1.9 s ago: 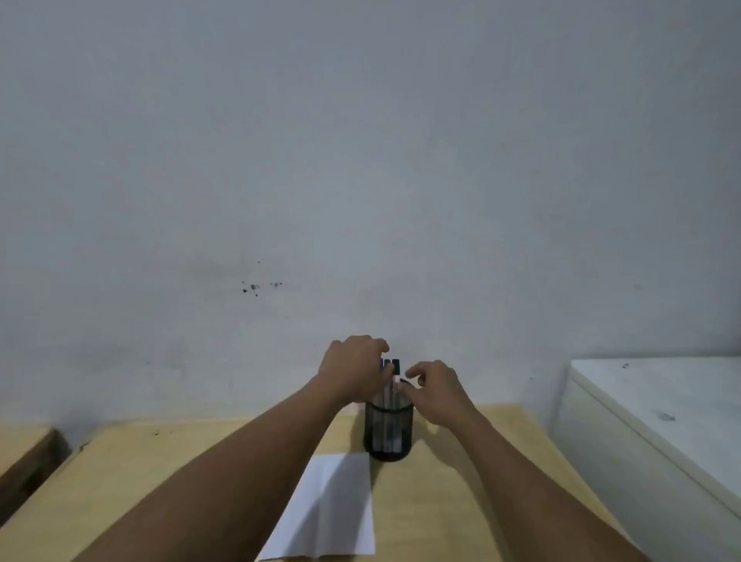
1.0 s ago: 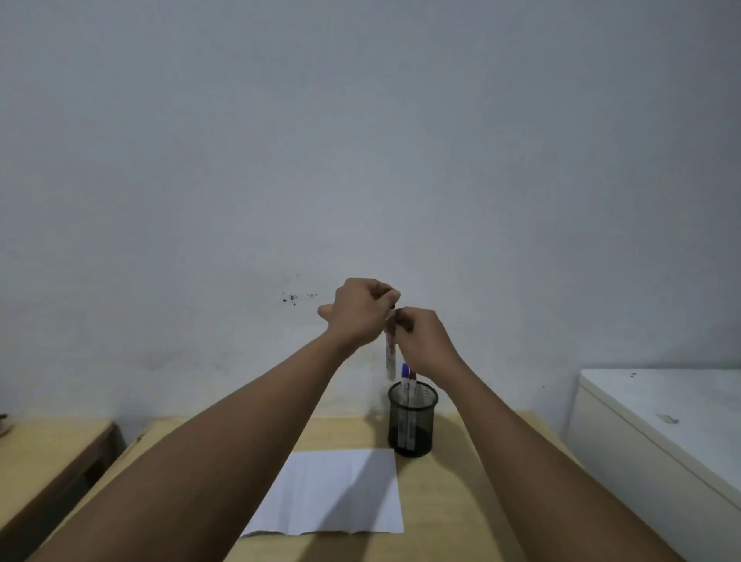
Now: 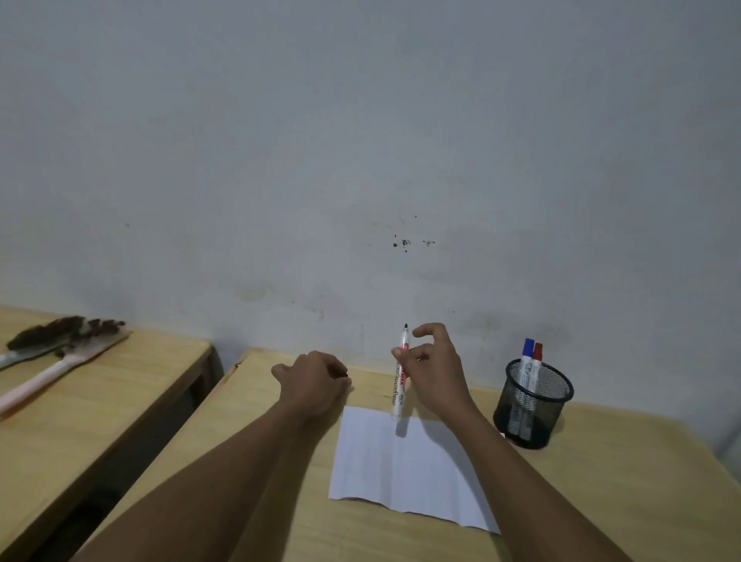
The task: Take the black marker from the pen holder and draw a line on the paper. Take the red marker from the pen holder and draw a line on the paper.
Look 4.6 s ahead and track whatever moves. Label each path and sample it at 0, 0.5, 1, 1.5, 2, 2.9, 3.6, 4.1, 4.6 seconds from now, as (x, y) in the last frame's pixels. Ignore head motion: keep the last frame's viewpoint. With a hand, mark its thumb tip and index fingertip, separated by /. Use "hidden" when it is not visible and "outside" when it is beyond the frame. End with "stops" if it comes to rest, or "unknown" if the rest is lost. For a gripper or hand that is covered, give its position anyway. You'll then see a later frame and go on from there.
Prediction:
black marker: (402, 371) (395, 362) (381, 376) (377, 378) (389, 370) (493, 330) (654, 320) (593, 341) (568, 376)
black marker cap: (396, 355) (343, 381) (343, 381) (343, 381) (343, 381) (427, 351) (577, 340) (575, 329) (582, 338)
left hand: (347, 372)/(344, 371) (351, 419)/(338, 401) (344, 441)/(342, 422) (345, 445)/(342, 422) (344, 448)/(342, 424) (422, 357)/(428, 351) (571, 348)/(576, 337) (584, 330)/(578, 318) (551, 346)/(541, 340)
right hand: (396, 347)/(410, 337) (367, 368)/(368, 373) (355, 384)/(358, 389) (352, 386)/(356, 392) (365, 375)/(364, 388) (458, 326)/(451, 340) (607, 316)/(591, 334) (570, 345)/(579, 322) (561, 345)/(581, 323)

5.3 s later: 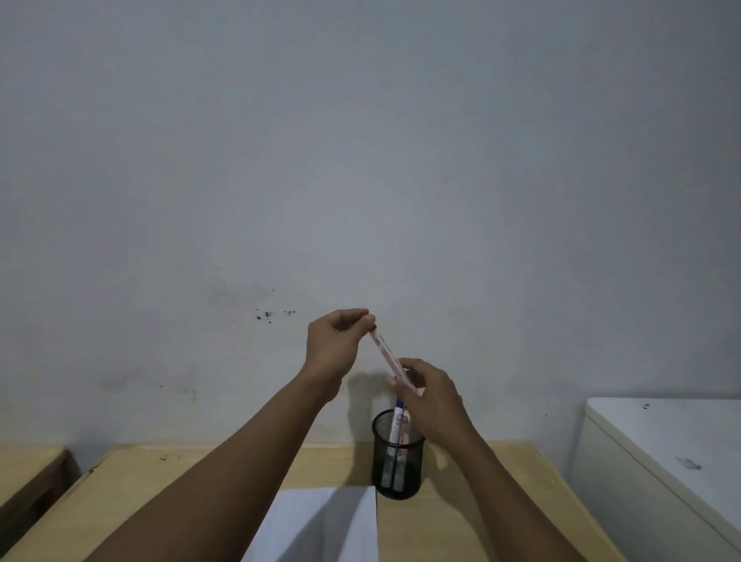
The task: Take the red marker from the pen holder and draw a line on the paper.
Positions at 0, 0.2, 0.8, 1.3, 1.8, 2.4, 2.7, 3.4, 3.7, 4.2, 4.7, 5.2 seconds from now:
red marker: (390, 357) (371, 339) (300, 362) (310, 415) (282, 434) (253, 457) (253, 457) (251, 460) (252, 461) (298, 413) (358, 388) (434, 376)
red marker cap: hidden hidden (246, 343) (232, 416) (221, 472) (218, 474) (218, 474) (218, 474) (218, 474) (252, 440) (294, 399) (381, 390)
left hand: (372, 318)/(371, 313) (330, 318)/(333, 322) (246, 322)/(250, 345) (230, 448)/(227, 442) (217, 462)/(206, 436) (210, 538)/(207, 511) (208, 540)/(207, 514) (208, 540)/(207, 513) (208, 537)/(207, 511) (235, 455)/(229, 460) (281, 394)/(295, 396) (378, 387)/(383, 380)
right hand: (388, 376)/(389, 363) (388, 346)/(386, 341) (288, 365)/(288, 350) (300, 409)/(301, 413) (259, 433)/(260, 444) (230, 459)/(223, 479) (229, 462)/(225, 482) (225, 469)/(223, 485) (226, 469)/(223, 484) (278, 407)/(270, 421) (335, 378)/(322, 394) (405, 355)/(394, 393)

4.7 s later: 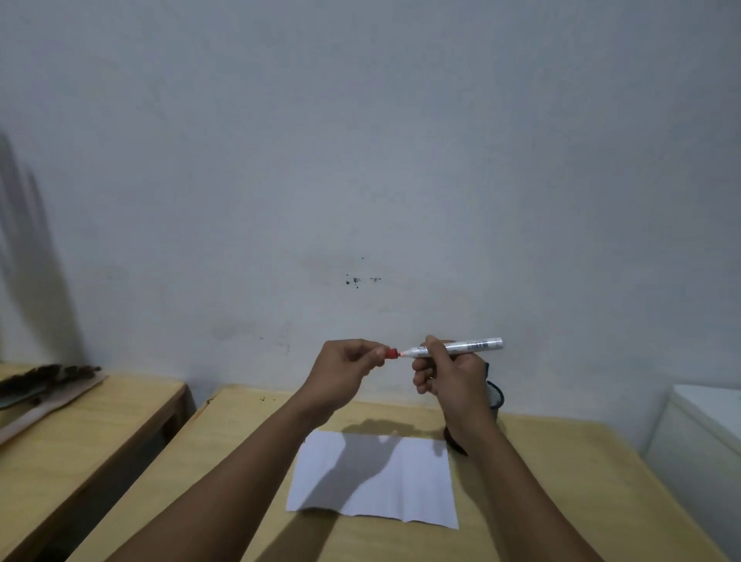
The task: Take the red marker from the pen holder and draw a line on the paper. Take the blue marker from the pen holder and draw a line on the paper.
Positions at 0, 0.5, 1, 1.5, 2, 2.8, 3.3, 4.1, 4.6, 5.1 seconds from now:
red marker: (453, 348) (535, 336) (515, 333) (495, 382) (480, 404) stops
blue marker: (471, 399) (471, 399) (471, 399) (471, 399) (459, 351) (394, 321) (391, 384) (348, 404) stops
red marker cap: (391, 353) (479, 349) (516, 315) (501, 353) (494, 359) (484, 368) stops
blue marker cap: (477, 366) (477, 366) (477, 366) (477, 366) (443, 311) (339, 310) (299, 396) (304, 415) stops
left hand: (382, 347)/(394, 350) (480, 345)/(481, 340) (501, 323)/(490, 309) (476, 358)/(477, 349) (450, 311)/(451, 303) (344, 297)/(342, 314) (304, 398)/(304, 394) (310, 457)/(295, 436) (308, 455)/(308, 448) (308, 456)/(308, 448)
right hand: (428, 338)/(417, 351) (506, 319)/(492, 353) (509, 327)/(511, 321) (493, 369)/(500, 344) (482, 350)/(486, 335) (372, 322)/(371, 311) (367, 385)/(374, 382) (323, 416)/(321, 416) (319, 416)/(321, 424) (318, 419)/(318, 426)

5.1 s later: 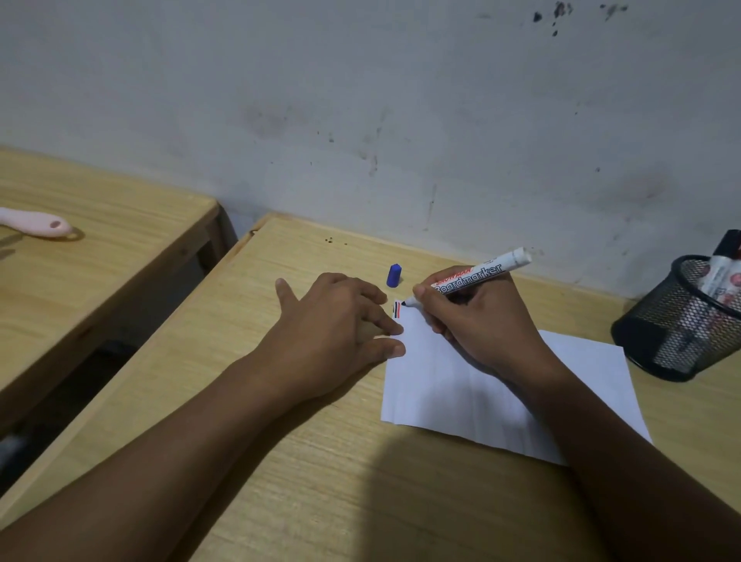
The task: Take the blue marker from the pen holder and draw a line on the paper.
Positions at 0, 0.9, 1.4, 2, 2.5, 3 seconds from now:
blue marker: (469, 277) (483, 270) (638, 222) hidden hidden outside
blue marker cap: (394, 275) (394, 275) (390, 263) outside outside outside
left hand: (406, 341)/(401, 325) (404, 344)/(394, 320) (399, 259)/(394, 271) outside unknown
right hand: (418, 285)/(417, 296) (432, 277)/(433, 289) (545, 215)/(539, 227) outside unknown

